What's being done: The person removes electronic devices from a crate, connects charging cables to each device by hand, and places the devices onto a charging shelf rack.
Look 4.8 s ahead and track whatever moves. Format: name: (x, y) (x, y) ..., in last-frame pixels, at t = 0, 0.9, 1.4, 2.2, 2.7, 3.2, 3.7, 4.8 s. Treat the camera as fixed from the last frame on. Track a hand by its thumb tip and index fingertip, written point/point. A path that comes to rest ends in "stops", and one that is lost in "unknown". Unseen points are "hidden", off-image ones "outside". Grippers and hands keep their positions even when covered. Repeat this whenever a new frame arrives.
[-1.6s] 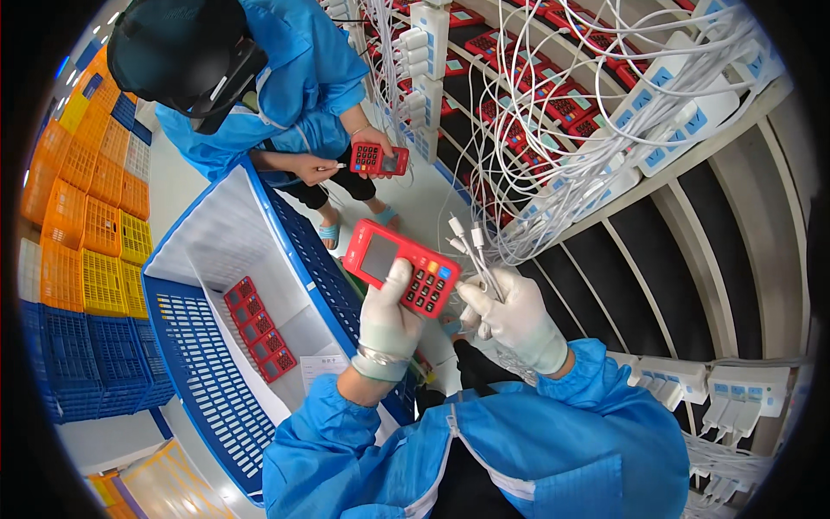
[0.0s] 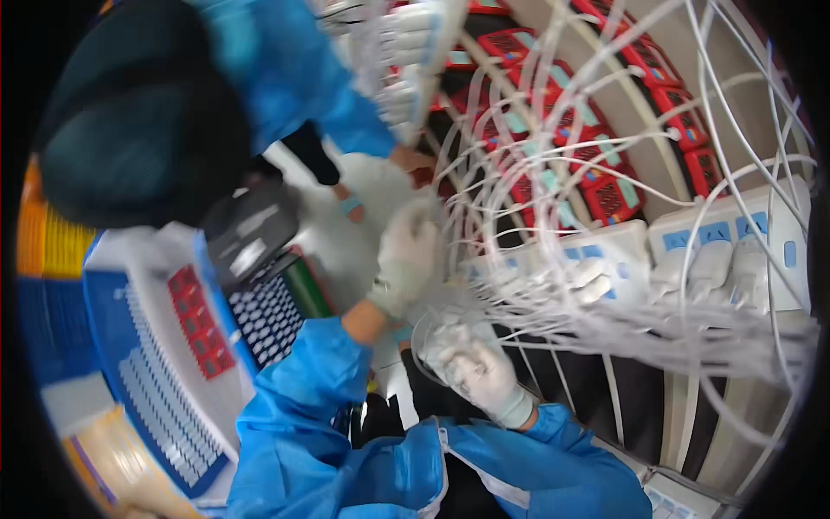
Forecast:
red payment terminal: (215, 361) (230, 351) (218, 357) (328, 395) (336, 368) (418, 150) hidden hidden
bunch of white charging cables: (454, 348) (424, 374) (424, 365) (418, 375) (426, 341) (453, 395) (479, 368) (407, 389)
left hand: (424, 227)/(423, 206) (222, 344)/(234, 341) (226, 350)/(222, 344) (335, 342)/(349, 324) (354, 327)/(345, 297) (413, 167)/(402, 150) (483, 220)/(486, 208) (221, 318)/(224, 318)
right hand: (459, 362)/(448, 347) (411, 375)/(417, 369) (410, 366)/(410, 366) (399, 385)/(398, 390) (407, 350)/(409, 360) (446, 405)/(432, 373) (477, 375)/(467, 356) (397, 392)/(396, 379)

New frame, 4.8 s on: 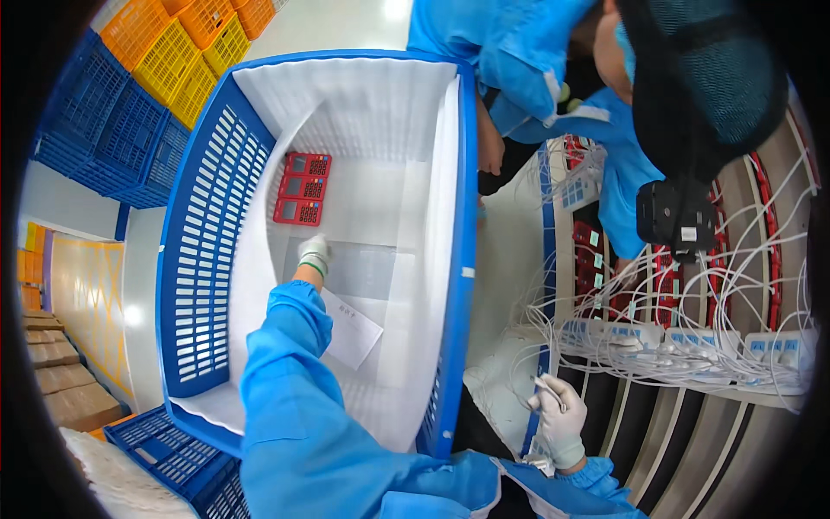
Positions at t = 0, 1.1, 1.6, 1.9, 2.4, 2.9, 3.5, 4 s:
red payment terminal: (298, 211) (327, 207) (548, 296) (569, 294) (580, 275) (596, 240) (603, 253) hidden
bunch of white charging cables: (551, 393) (601, 339) (627, 336) (644, 332) (638, 313) (598, 368) (626, 365) (621, 310)
left hand: (332, 239)/(334, 241) (332, 216)/(336, 198) (563, 286)/(567, 280) (587, 292)/(591, 286) (599, 276)/(597, 264) (602, 241)/(594, 232) (618, 264)/(618, 256) (582, 250)/(579, 225)
right hand: (543, 392)/(543, 381) (594, 338)/(581, 345) (623, 335)/(606, 337) (639, 334)/(623, 341) (635, 311)/(620, 321) (596, 370)/(586, 358) (636, 376)/(620, 364) (625, 318)/(615, 304)

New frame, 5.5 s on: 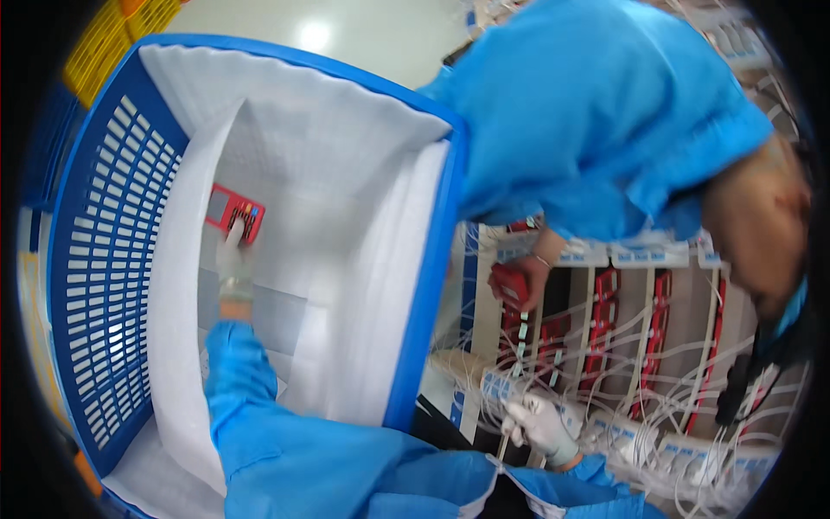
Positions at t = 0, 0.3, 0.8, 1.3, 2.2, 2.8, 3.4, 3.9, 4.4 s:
red payment terminal: (235, 213) (237, 379) (532, 406) (577, 435) (539, 369) hidden hidden hidden hidden
bunch of white charging cables: (516, 407) (524, 409) (576, 437) (570, 456) (562, 414) (528, 455) (539, 432) (499, 414) (499, 421)
left hand: (235, 227)/(230, 215) (247, 375)/(232, 318) (521, 388)/(520, 371) (566, 432)/(559, 407) (534, 358)/(530, 349) (544, 287)/(543, 275) (605, 300)/(606, 282) (302, 301)/(301, 302) (295, 236)/(287, 243)
right hand: (509, 404)/(501, 409) (526, 412)/(512, 410) (577, 437)/(562, 431) (573, 456)/(559, 450) (564, 418)/(561, 408) (523, 471)/(524, 446) (538, 437)/(528, 424) (505, 415)/(492, 411) (499, 421)/(489, 420)

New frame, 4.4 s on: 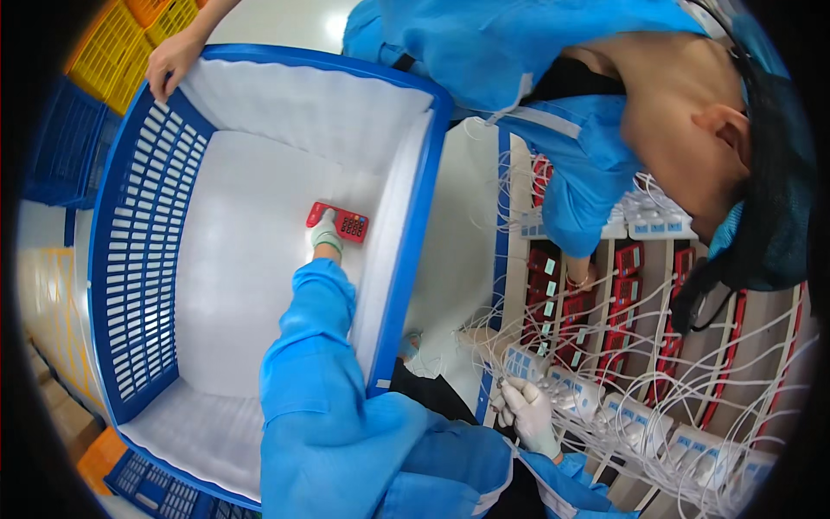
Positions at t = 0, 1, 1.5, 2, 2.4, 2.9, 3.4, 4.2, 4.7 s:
red payment terminal: (337, 222) (526, 370) (542, 394) (535, 338) (558, 291) (580, 225) (575, 253) stops
bunch of white charging cables: (506, 387) (570, 409) (555, 419) (536, 385) hidden hidden hidden hidden hidden
left hand: (327, 210)/(320, 218) (521, 341)/(521, 339) (541, 377)/(536, 357) (535, 344)/(533, 329) (550, 300)/(553, 276) (573, 253)/(579, 237) (556, 300)/(556, 294) (555, 315)/(543, 314) (556, 316)/(546, 313)
right hand: (505, 385)/(498, 385) (573, 413)/(561, 404) (557, 423)/(545, 418) (536, 397)/(532, 383) (488, 435)/(483, 424) (474, 452)/(468, 450) (482, 445)/(475, 443) (533, 437)/(526, 430) (533, 419)/(528, 410)

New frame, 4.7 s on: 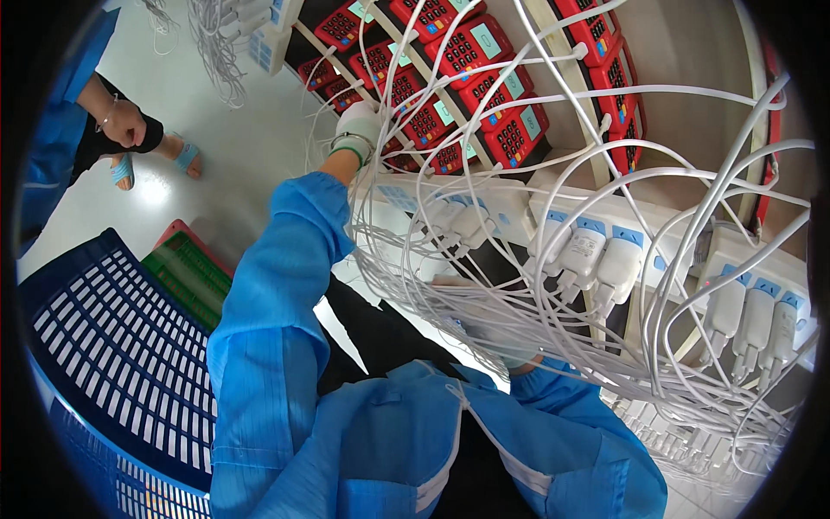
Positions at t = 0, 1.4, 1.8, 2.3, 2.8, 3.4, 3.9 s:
single white charging cable: hidden (302, 232) (306, 223) (283, 238) (271, 220) (267, 175) (247, 165)
left hand: (385, 112)/(373, 117) (299, 200)/(298, 200) (297, 200)/(291, 197) (265, 212)/(266, 208) (257, 217)/(254, 197) (265, 206)/(265, 191) (245, 210)/(233, 198)
right hand: (451, 284)/(441, 270) (355, 330)/(345, 318) (382, 316)/(370, 303) (353, 326)/(344, 312) (343, 325)/(334, 311) (348, 337)/(338, 321) (346, 317)/(340, 299)

